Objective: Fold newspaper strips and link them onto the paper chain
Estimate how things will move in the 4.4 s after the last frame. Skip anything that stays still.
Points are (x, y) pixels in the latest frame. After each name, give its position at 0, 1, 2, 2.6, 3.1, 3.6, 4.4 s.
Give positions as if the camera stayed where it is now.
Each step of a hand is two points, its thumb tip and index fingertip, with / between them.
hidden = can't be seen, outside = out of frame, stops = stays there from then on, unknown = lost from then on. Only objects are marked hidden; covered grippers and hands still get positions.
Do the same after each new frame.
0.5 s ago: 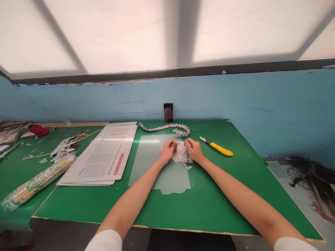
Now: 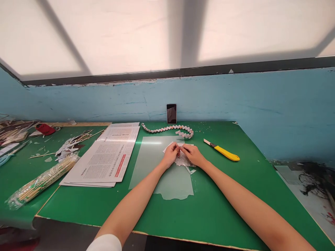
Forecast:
small folded newspaper strip: (180, 146) (179, 146) (179, 145) (180, 145) (178, 144) (176, 144) (173, 142)
left hand: (181, 145)/(178, 150) (181, 144)/(178, 150) (181, 145)/(178, 149) (181, 147)/(182, 148) (180, 145)/(180, 147) (180, 143)/(179, 142) (173, 142)/(172, 139)
right hand: (181, 148)/(184, 154) (180, 150)/(183, 154) (180, 148)/(179, 147) (187, 141)/(185, 140) (183, 143)/(182, 143) (182, 147)/(180, 147) (183, 143)/(181, 143)

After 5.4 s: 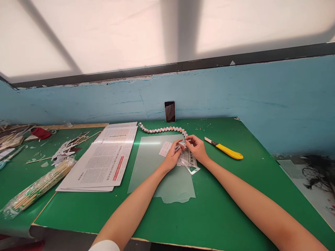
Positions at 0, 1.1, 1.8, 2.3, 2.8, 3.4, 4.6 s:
right hand: (186, 141)/(186, 141) (183, 147)/(180, 146) (184, 147)/(180, 145) (182, 147)/(180, 145) (183, 145)/(182, 146) (185, 143)/(186, 141) (183, 144)/(182, 145)

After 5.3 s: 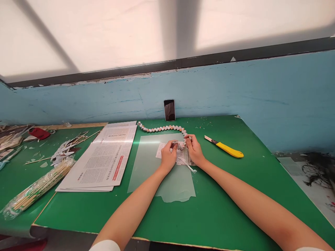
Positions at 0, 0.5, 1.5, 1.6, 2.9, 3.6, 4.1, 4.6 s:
right hand: (188, 139)/(185, 139) (186, 142)/(179, 143) (181, 148)/(181, 149) (182, 147)/(180, 147) (183, 148)/(177, 143) (184, 147)/(179, 141) (188, 146)/(182, 145) (184, 148)/(179, 145)

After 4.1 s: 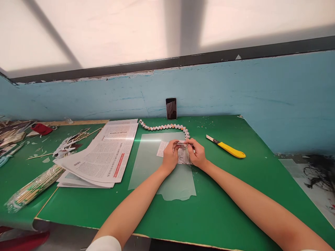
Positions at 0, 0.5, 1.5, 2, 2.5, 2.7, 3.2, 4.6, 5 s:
right hand: (189, 145)/(184, 144) (186, 147)/(180, 144) (185, 143)/(184, 139) (182, 145)/(184, 142) (182, 144)/(184, 142) (182, 144)/(183, 142) (182, 145)/(183, 144) stops

